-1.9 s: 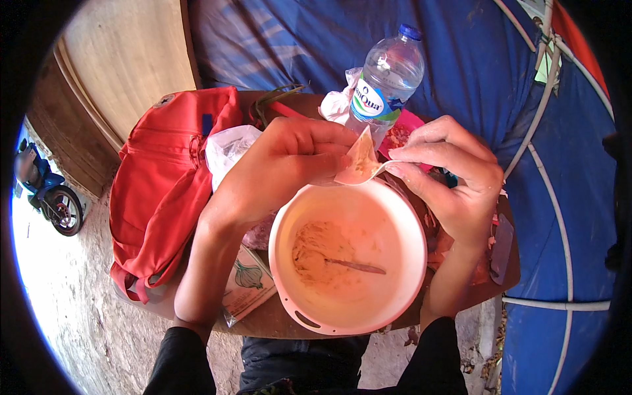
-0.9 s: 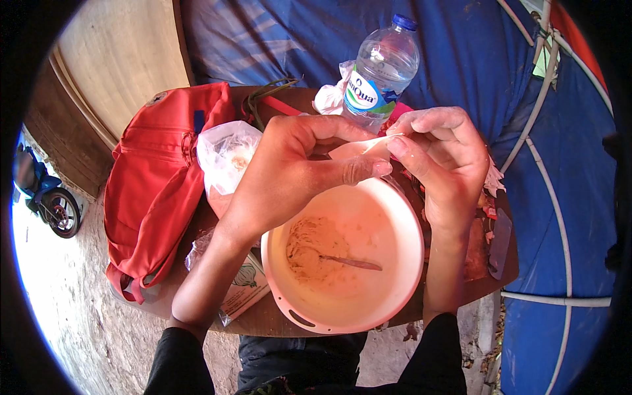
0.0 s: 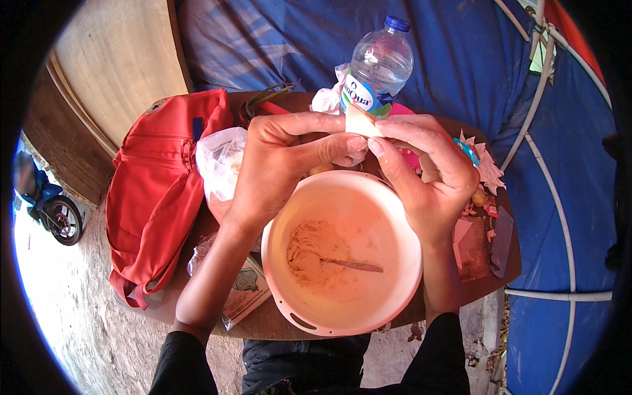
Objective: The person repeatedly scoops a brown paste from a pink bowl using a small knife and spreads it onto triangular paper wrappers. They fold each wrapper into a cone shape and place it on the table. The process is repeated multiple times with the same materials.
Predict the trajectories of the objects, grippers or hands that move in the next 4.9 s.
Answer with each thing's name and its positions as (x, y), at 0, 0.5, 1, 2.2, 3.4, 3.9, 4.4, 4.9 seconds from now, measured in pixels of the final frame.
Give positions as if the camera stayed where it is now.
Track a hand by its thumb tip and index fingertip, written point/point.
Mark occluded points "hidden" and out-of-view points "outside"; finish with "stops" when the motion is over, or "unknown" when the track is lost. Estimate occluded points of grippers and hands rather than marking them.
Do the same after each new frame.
triangular wrapper: (360, 121) (357, 121) (372, 138) (366, 137) (340, 121) (347, 123) (337, 113) (346, 124)
small knife with white and grey handle: hidden hidden hidden hidden (374, 230) (355, 238) (383, 234) (356, 236)
left hand: (354, 141)/(361, 123) (348, 132)/(362, 122) (361, 159)/(368, 119) (362, 144)/(360, 141) (342, 125)/(340, 127) (343, 126)/(341, 128) (336, 117)/(336, 121) (344, 129)/(344, 133)
right hand: (378, 145)/(383, 127) (376, 147)/(381, 122) (381, 155)/(387, 126) (440, 239)/(452, 232) (406, 221)/(400, 227) (385, 225)/(380, 232) (417, 217)/(407, 226) (388, 219)/(384, 233)

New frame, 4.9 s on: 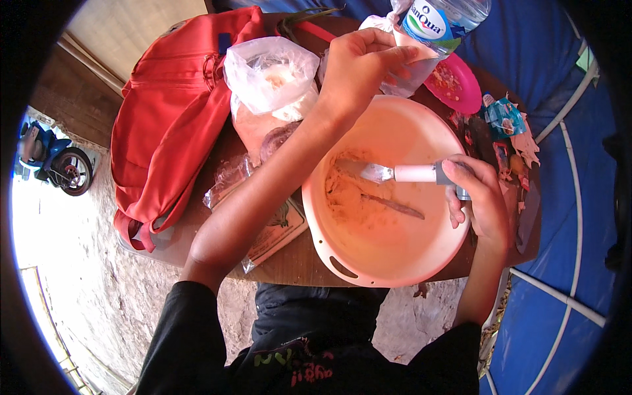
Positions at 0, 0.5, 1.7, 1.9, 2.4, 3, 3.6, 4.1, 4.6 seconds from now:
triangular wrapper: (414, 47) (414, 49) (439, 97) (439, 105) (437, 112) (410, 158) (412, 143) (423, 135) (409, 140)
small knife with white and grey handle: (407, 174) (405, 177) (519, 166) (518, 165) (515, 167) (501, 176) (526, 169) (506, 167) (513, 172)
left hand: (412, 51)/(409, 56) (415, 54)/(411, 57) (427, 96)/(432, 90) (430, 104)/(432, 98) (428, 108)/(433, 101) (421, 157)/(422, 148) (415, 139)/(415, 132) (417, 130)/(422, 120) (414, 135)/(416, 127)
right hand: (448, 161)/(437, 175) (449, 164)/(439, 175) (566, 189)/(544, 170) (565, 186)/(543, 169) (564, 185)/(541, 171) (557, 169)/(532, 167) (567, 179)/(547, 171) (556, 178)/(533, 164) (564, 187)/(546, 172)

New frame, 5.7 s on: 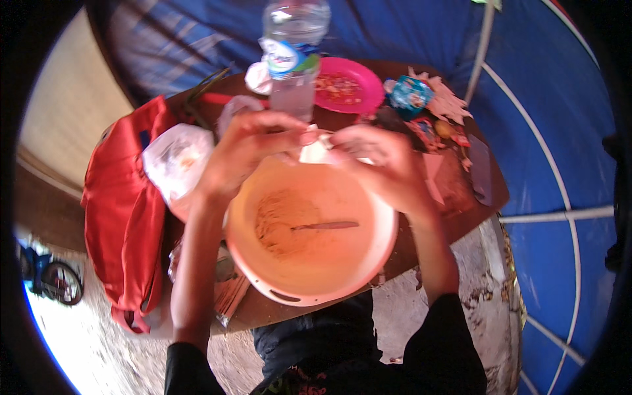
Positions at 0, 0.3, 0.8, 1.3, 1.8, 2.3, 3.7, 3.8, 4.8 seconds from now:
triangular wrapper: (314, 147) (322, 150) (473, 94) hidden hidden hidden hidden hidden hidden
triangular wrapper: (434, 190) (434, 190) (434, 190) (428, 185) (392, 168) (282, 114) (276, 125) (276, 125) (281, 123)
small knife with white and grey handle: hidden hidden (374, 147) (374, 147) hidden hidden (355, 179) (355, 180) (299, 227)
left hand: (303, 136)/(310, 135) (315, 155)/(317, 134) (279, 103)/(290, 114) (264, 90)/(261, 122) (330, 155)/(330, 142) (279, 105)/(287, 112) (286, 110)/(294, 122) stops
right hand: (338, 157)/(336, 147) (328, 165)/(326, 152) (473, 102)/(471, 103) (429, 189)/(439, 185) (411, 156)/(409, 154) (398, 142)/(406, 142) (370, 180)/(370, 164) (371, 185)/(370, 170) (310, 230)/(305, 217)

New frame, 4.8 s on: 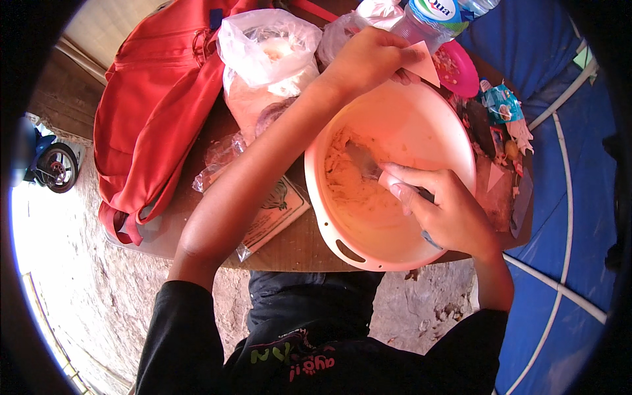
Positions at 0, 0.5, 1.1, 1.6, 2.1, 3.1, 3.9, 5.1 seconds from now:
triangular wrapper: (422, 63) (406, 42) (447, 72) (450, 73) (455, 78) (469, 112) (462, 116) (465, 82)
small knife with white and grey handle: (387, 179) (454, 171) (477, 139) (489, 159) (522, 173) (512, 145) (518, 145) (480, 150)
left hand: (417, 55)/(409, 65) (401, 36)/(398, 37) (425, 51)/(437, 60) (435, 58)/(453, 69) (438, 60)/(456, 71) (458, 100)/(468, 85) (444, 99)/(460, 88) (459, 97)/(474, 95)
right hand: (395, 187)/(387, 170) (462, 186)/(450, 174) (472, 158)/(476, 136) (482, 176)/(496, 151) (511, 189)/(527, 168) (503, 156)/(516, 139) (505, 158)/(521, 140) (468, 182)/(474, 147)

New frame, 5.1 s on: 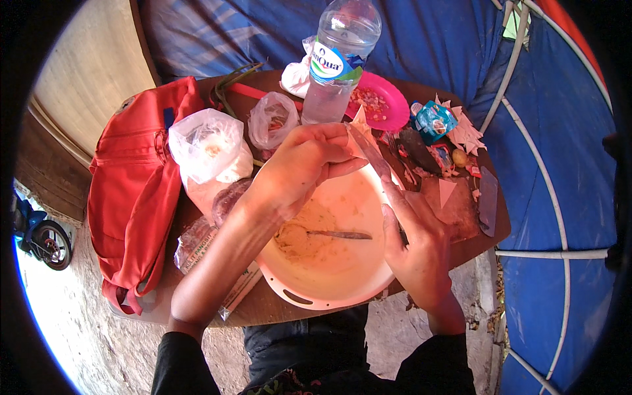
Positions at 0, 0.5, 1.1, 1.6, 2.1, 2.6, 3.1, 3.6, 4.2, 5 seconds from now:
triangular wrapper: (360, 128) (362, 131) (364, 137) (356, 124) (363, 129) (363, 147) (364, 151) (369, 151) (370, 156) (372, 144)
small knife with white and grey handle: (389, 183) (402, 186) (413, 187) (419, 191) (416, 195) (416, 180) (405, 195) (418, 194) (405, 197) (403, 194)
left hand: (355, 145)/(374, 135) (347, 147)/(355, 128) (344, 151)/(362, 136) (336, 135)/(359, 120) (340, 135)/(351, 109) (348, 145)/(360, 115) (352, 151)/(358, 118) (353, 148)/(357, 123) (347, 149)/(353, 126) (349, 148)/(361, 148)
right hand: (392, 212)/(387, 181) (409, 212)/(400, 177) (418, 214)/(408, 186) (428, 217)/(420, 192) (423, 214)/(417, 185) (427, 202)/(418, 175) (420, 221)/(406, 195) (429, 214)/(421, 186) (420, 220)/(409, 197) (410, 218)/(401, 194)

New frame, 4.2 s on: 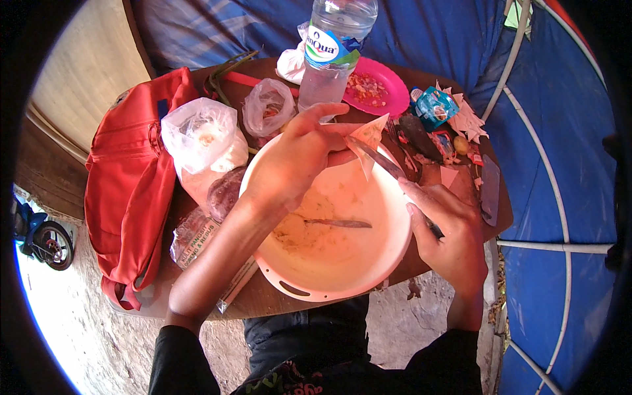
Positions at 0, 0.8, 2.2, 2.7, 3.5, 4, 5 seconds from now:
triangular wrapper: (368, 141) (370, 129) (362, 122) (362, 128) (352, 124) (367, 131) (368, 127)
small knife with white and grey handle: (405, 184) (403, 181) (412, 182) (410, 187) (406, 190) (416, 174) (425, 172)
left hand: (344, 134)/(350, 111) (346, 134)/(359, 133) (340, 114)/(363, 114) (341, 116)/(363, 118) (323, 124)/(338, 123) (337, 119)/(361, 118) (337, 110)/(367, 106)
right hand: (421, 208)/(409, 184) (411, 206)/(401, 180) (422, 204)/(413, 177) (421, 210)/(411, 186) (413, 214)/(404, 189) (419, 197)/(417, 171) (427, 190)/(425, 165)

